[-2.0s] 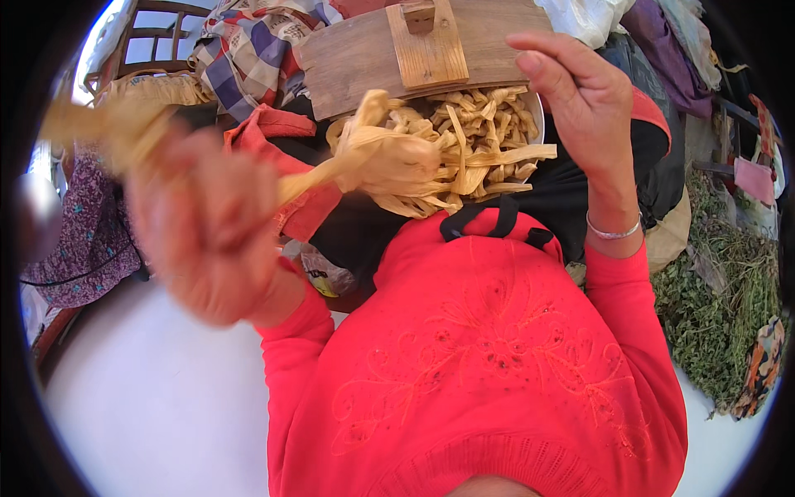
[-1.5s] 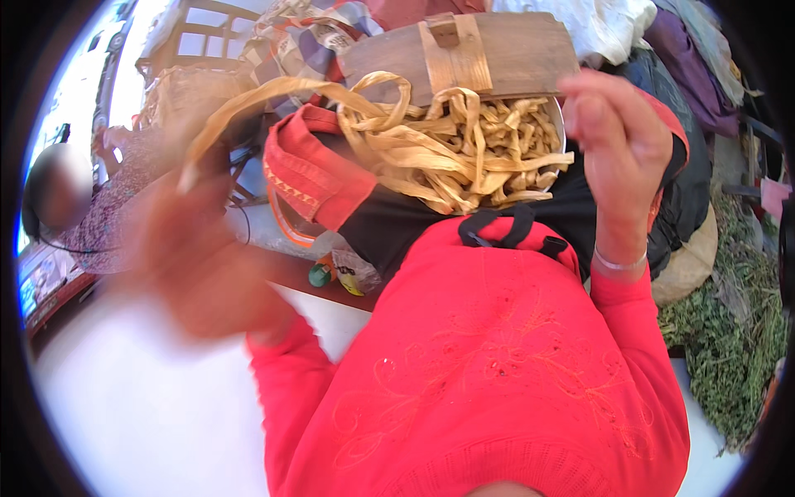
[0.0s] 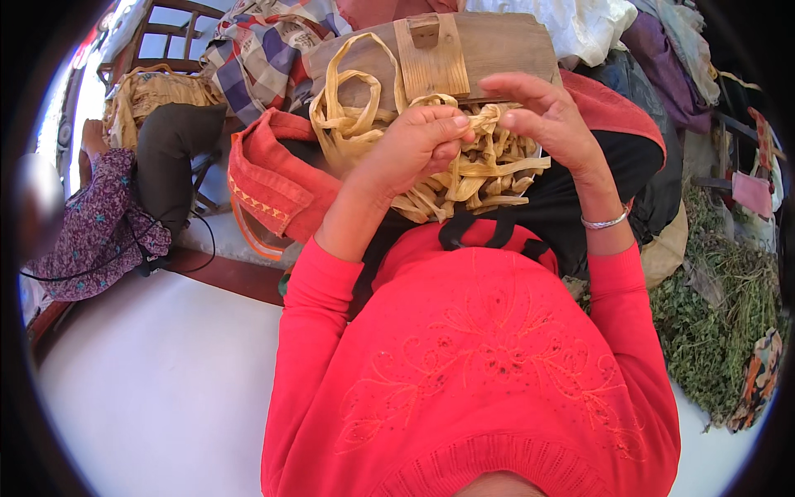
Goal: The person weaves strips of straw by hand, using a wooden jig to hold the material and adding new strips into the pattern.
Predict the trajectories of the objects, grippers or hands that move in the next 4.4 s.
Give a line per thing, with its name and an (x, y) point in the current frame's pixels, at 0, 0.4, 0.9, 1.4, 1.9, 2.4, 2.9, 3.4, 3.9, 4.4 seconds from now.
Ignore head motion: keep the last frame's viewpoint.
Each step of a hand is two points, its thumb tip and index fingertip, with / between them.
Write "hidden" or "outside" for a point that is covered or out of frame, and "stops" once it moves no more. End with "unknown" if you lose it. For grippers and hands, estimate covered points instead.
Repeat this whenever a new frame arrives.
long pale yellow straw strip: (478, 119) (462, 96) (430, 71) (456, 107) (517, 151) (491, 107) (496, 107) (458, 123) (480, 109) (448, 69)
left hand: (463, 115)/(468, 137) (442, 91)/(448, 103) (408, 68)/(410, 72) (455, 93)/(454, 96) (495, 115)/(496, 113) (479, 122)/(483, 119) (493, 117)/(486, 100) (439, 135)/(437, 130) (467, 113)/(464, 113) (426, 70)/(429, 70)
right hand: (498, 115)/(483, 89) (485, 92)/(477, 89) (464, 71)/(462, 68) (465, 89)/(463, 77) (512, 171)/(495, 165) (498, 105)/(500, 104) (491, 112)/(485, 104) (509, 97)/(504, 84) (499, 110)/(494, 108) (482, 71)/(480, 64)

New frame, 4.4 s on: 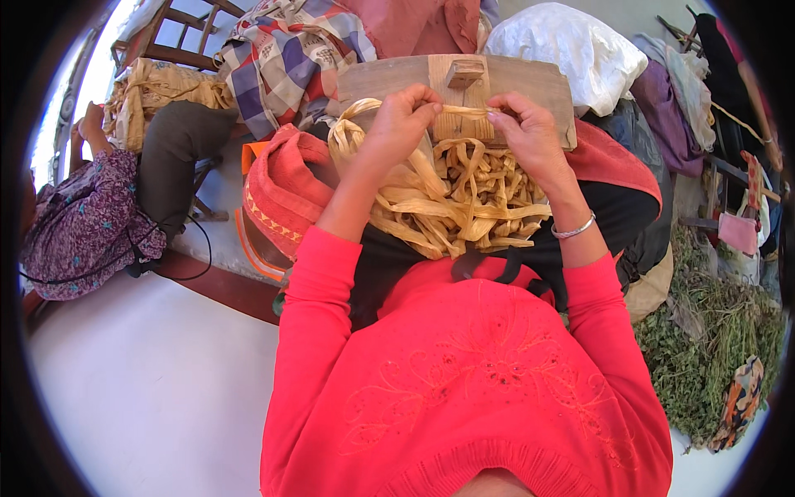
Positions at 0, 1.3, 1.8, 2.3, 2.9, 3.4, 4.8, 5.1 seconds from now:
long pale yellow straw strip: (460, 109) (499, 144) (508, 171) (501, 168) (478, 174) (493, 168) (489, 207) (532, 154)
left hand: (438, 108)/(440, 107) (499, 166)/(501, 172) (488, 181)/(494, 169) (503, 177)/(490, 168) (461, 187)/(459, 185) (478, 172)/(474, 166) (497, 157)/(488, 161) (533, 185)/(536, 165)
right hand: (492, 116)/(490, 108) (503, 140)/(499, 127) (505, 167)/(496, 169) (500, 169)/(490, 165) (519, 153)/(519, 134) (505, 175)/(500, 164) (497, 207)/(491, 218) (530, 151)/(523, 128)

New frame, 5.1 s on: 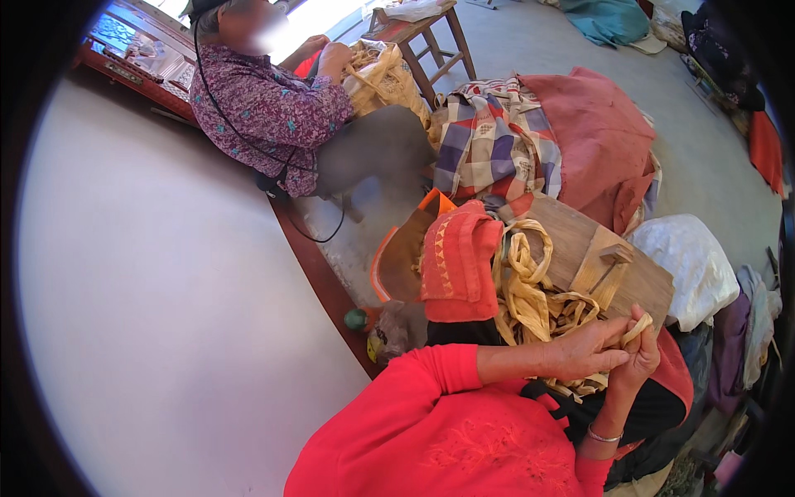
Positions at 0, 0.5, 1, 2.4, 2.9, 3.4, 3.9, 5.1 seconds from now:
long pale yellow straw strip: (635, 329) (600, 335) (592, 340) (593, 323) (601, 303) (601, 283) (581, 262) (579, 324)
left hand: (626, 349)/(634, 337) (584, 335)/(588, 333) (587, 352)/(599, 331) (586, 326)/(583, 320) (598, 302)/(596, 303) (592, 278)/(594, 280) (577, 253)/(575, 253) (420, 226)/(420, 214)
right hand: (634, 328)/(637, 310) (599, 335)/(593, 339) (588, 340)/(584, 334) (615, 330)/(616, 319) (609, 307)/(605, 301) (619, 291)/(615, 287) (614, 297)/(618, 294) (580, 348)/(580, 345)

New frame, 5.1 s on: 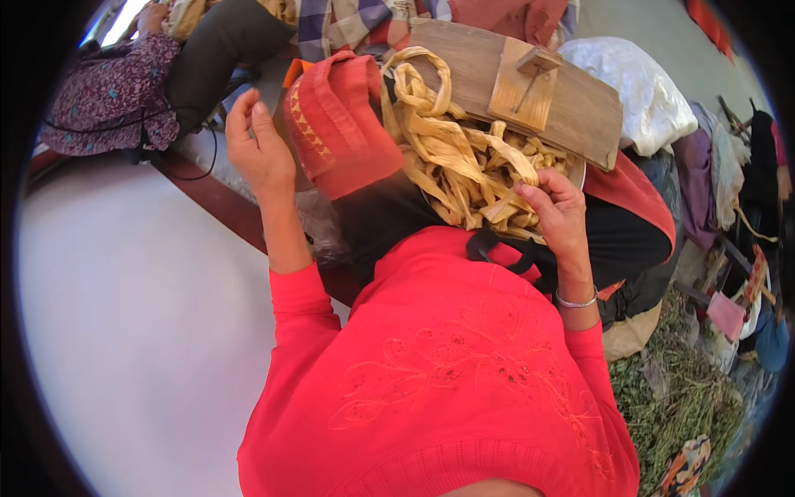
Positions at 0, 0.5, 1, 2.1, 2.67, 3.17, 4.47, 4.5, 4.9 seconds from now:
long pale yellow straw strip: (512, 159) (486, 326) (512, 383) (589, 190) (579, 126) (553, 152) (526, 149) (526, 148) (523, 98)
left hand: (269, 111)/(266, 97) (390, 379)/(415, 322) (437, 423)/(471, 350) (617, 160)/(595, 152) (572, 142)/(581, 128) (547, 163)/(559, 141) (517, 145)/(510, 151) (519, 142)/(513, 148) (508, 87)/(511, 92)
right hand: (523, 188)/(521, 185) (573, 309)/(586, 287) (458, 238)/(452, 206) (589, 196)/(585, 204) (577, 123)/(578, 102) (551, 148)/(537, 138) (567, 150)/(561, 147) (565, 143)/(557, 139) (550, 106)/(544, 104)

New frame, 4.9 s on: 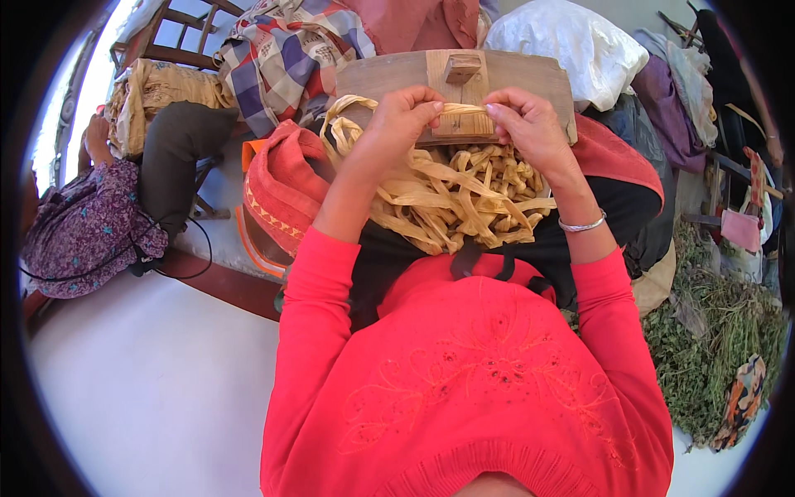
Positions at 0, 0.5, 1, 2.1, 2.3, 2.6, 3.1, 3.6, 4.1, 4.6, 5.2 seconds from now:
long pale yellow straw strip: (460, 109) (457, 124) (490, 246) (501, 165) (498, 159) (487, 158) (467, 119) (430, 101) (486, 180) (500, 200) (497, 137)
left hand: (442, 105)/(447, 107) (451, 116)/(449, 117) (489, 165)/(496, 175) (502, 169)/(499, 154) (486, 153)/(489, 158) (463, 174)/(459, 172) (450, 122)/(453, 120) (428, 103)/(425, 100) (483, 186)/(484, 185) (492, 187)/(486, 192) (497, 161)/(502, 151)
right hand: (489, 108)/(482, 108) (490, 125)/(493, 119) (499, 249)/(487, 252) (500, 171)/(495, 164) (509, 159)/(509, 153) (526, 139)/(516, 131) (496, 116)/(490, 118) (489, 123)/(484, 117) (511, 189)/(509, 176) (509, 188)/(524, 200) (494, 136)/(491, 122)

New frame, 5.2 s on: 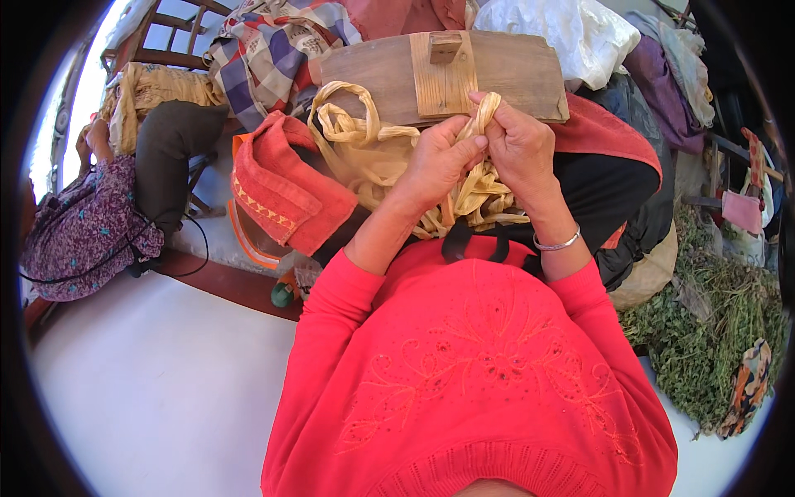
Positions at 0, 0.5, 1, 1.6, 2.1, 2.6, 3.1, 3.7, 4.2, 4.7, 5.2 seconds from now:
long pale yellow straw strip: (483, 114) (490, 147) (484, 126) (482, 146) (473, 125) (439, 95) (490, 148) (482, 121) (530, 124) (516, 162) (492, 134)
left hand: (484, 139)/(490, 129) (484, 164)/(488, 138) (474, 123)/(480, 132) (461, 149)/(458, 143) (462, 119)/(462, 121) (421, 85)/(419, 85) (481, 155)/(487, 155) (489, 143)/(499, 140) (524, 174)/(529, 159) (491, 180)/(492, 164) (491, 142)/(483, 128)
right hand: (480, 113)/(476, 100) (489, 149)/(474, 151) (492, 132)/(489, 125) (500, 158)/(501, 154) (484, 114)/(477, 118) (473, 92)/(471, 87) (488, 123)/(505, 136) (487, 121)/(477, 106) (525, 130)/(514, 99) (511, 154)/(512, 159) (490, 141)/(482, 134)

